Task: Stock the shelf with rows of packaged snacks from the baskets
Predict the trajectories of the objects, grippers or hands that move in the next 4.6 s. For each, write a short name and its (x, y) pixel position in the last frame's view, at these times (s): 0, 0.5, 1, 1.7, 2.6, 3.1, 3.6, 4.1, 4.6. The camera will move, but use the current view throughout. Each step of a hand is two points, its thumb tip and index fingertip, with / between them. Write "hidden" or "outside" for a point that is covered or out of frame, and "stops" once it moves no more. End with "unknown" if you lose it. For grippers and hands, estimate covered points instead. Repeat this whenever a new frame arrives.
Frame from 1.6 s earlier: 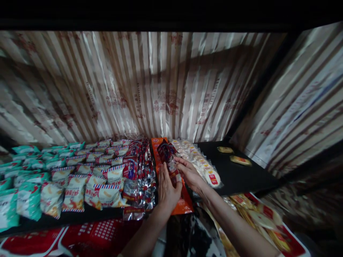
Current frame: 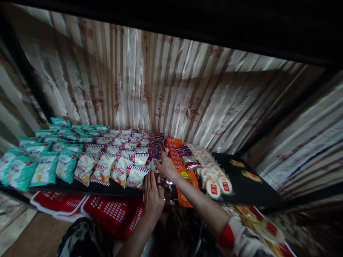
dark red foil snack packet: (187, 156) (187, 156) (187, 156) (187, 156) (190, 158) (187, 156) (196, 156) (188, 167) (176, 157)
left hand: (157, 186)/(153, 172) (157, 183)/(150, 169) (157, 184)/(151, 169) (158, 192)/(156, 176) (186, 207)/(191, 199) (187, 207)/(190, 199) (196, 193)/(189, 186) (188, 186)/(175, 173) (163, 182)/(163, 169)
right hand: (158, 161)/(159, 155) (157, 153)/(158, 156) (154, 150)/(156, 151) (155, 151)/(159, 143) (199, 166)/(200, 161) (198, 162)/(197, 156) (206, 162)/(203, 158) (202, 175)/(199, 172) (180, 157)/(180, 161)

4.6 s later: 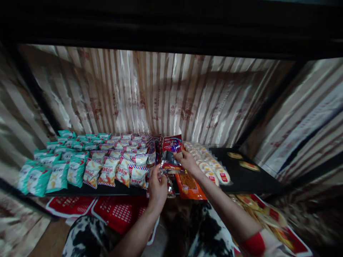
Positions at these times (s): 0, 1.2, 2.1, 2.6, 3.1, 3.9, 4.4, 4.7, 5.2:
dark red foil snack packet: (171, 153) (174, 132) (157, 138) (155, 139) (154, 136) (162, 124) (168, 127) (165, 131) (179, 159)
left hand: (161, 176)/(160, 165) (154, 150)/(154, 146) (156, 151)/(156, 149) (156, 151)/(156, 149) (154, 149)/(154, 147) (156, 146)/(156, 144) (165, 159)/(158, 152) (159, 155)/(153, 151) (159, 154)/(155, 150)
right hand: (174, 153)/(175, 157) (176, 131)/(175, 132) (158, 134)/(159, 134) (155, 136)/(155, 135) (155, 135)/(155, 135) (165, 124)/(164, 124) (172, 126)/(172, 126) (170, 130)/(167, 132) (180, 152)/(178, 153)

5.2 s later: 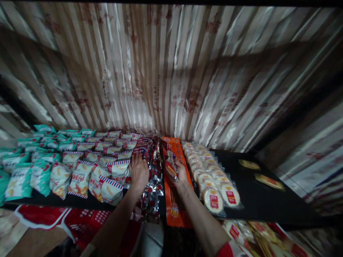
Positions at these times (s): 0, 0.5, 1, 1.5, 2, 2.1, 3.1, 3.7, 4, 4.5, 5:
white snack bag with striped edges: (111, 192) (111, 192) (111, 192) (111, 192) (109, 202) (106, 206) hidden hidden hidden hidden hidden
right hand: (173, 158)/(170, 159) (182, 163)/(185, 156) (138, 153)/(137, 150) (140, 151)/(139, 148) (143, 152)/(141, 148) (143, 152)/(141, 148) (147, 152)/(146, 149) (145, 152)/(143, 149) (161, 149)/(161, 142) (173, 167)/(177, 160) (178, 167)/(180, 159)

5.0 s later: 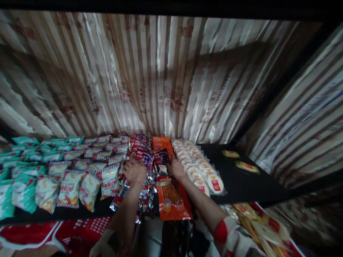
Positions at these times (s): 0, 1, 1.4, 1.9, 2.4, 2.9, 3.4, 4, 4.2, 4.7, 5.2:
dark red foil snack packet: (162, 163) (139, 142) (137, 145) (136, 145) (137, 144) (138, 145) (137, 147) (137, 145) (137, 143) (137, 146) (137, 146)
left hand: (138, 161)/(129, 157) (140, 161)/(130, 157) (140, 162)/(132, 159) (134, 165)/(132, 159) (135, 162)/(130, 158) (140, 168)/(130, 162) (142, 170)/(132, 162) stops
right hand: (168, 164)/(170, 156) (143, 139)/(144, 134) (141, 144)/(139, 139) (129, 150)/(133, 142) (130, 153)/(130, 149) (131, 150)/(135, 143) (133, 151)/(133, 147) (131, 146)/(135, 142) (130, 145)/(132, 139) (126, 149)/(129, 145) (130, 150)/(131, 146)

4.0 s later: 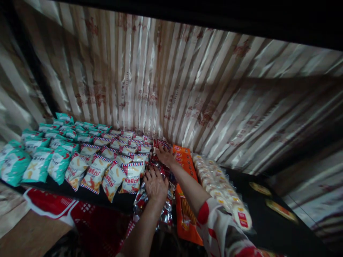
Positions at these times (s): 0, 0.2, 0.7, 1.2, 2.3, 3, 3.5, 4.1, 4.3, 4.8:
right hand: (158, 150)/(160, 146) (157, 148)/(157, 143) (151, 151)/(152, 147) (154, 152)/(155, 149) (154, 151)/(157, 146) (156, 149)/(159, 144) (157, 155)/(158, 150) (164, 157)/(163, 152) (176, 165)/(175, 158) (172, 182)/(180, 172)

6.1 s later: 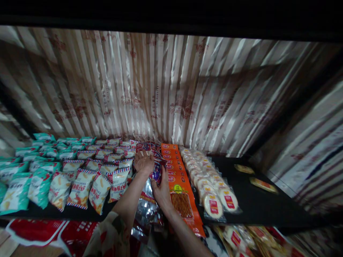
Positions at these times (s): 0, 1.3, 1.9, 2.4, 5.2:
left hand: (150, 155)/(143, 151) (155, 155)/(150, 151) (159, 194)/(162, 184) outside outside
right hand: (155, 179)/(162, 165) (152, 176)/(159, 165) (164, 197)/(169, 182) (160, 250)/(157, 231) outside

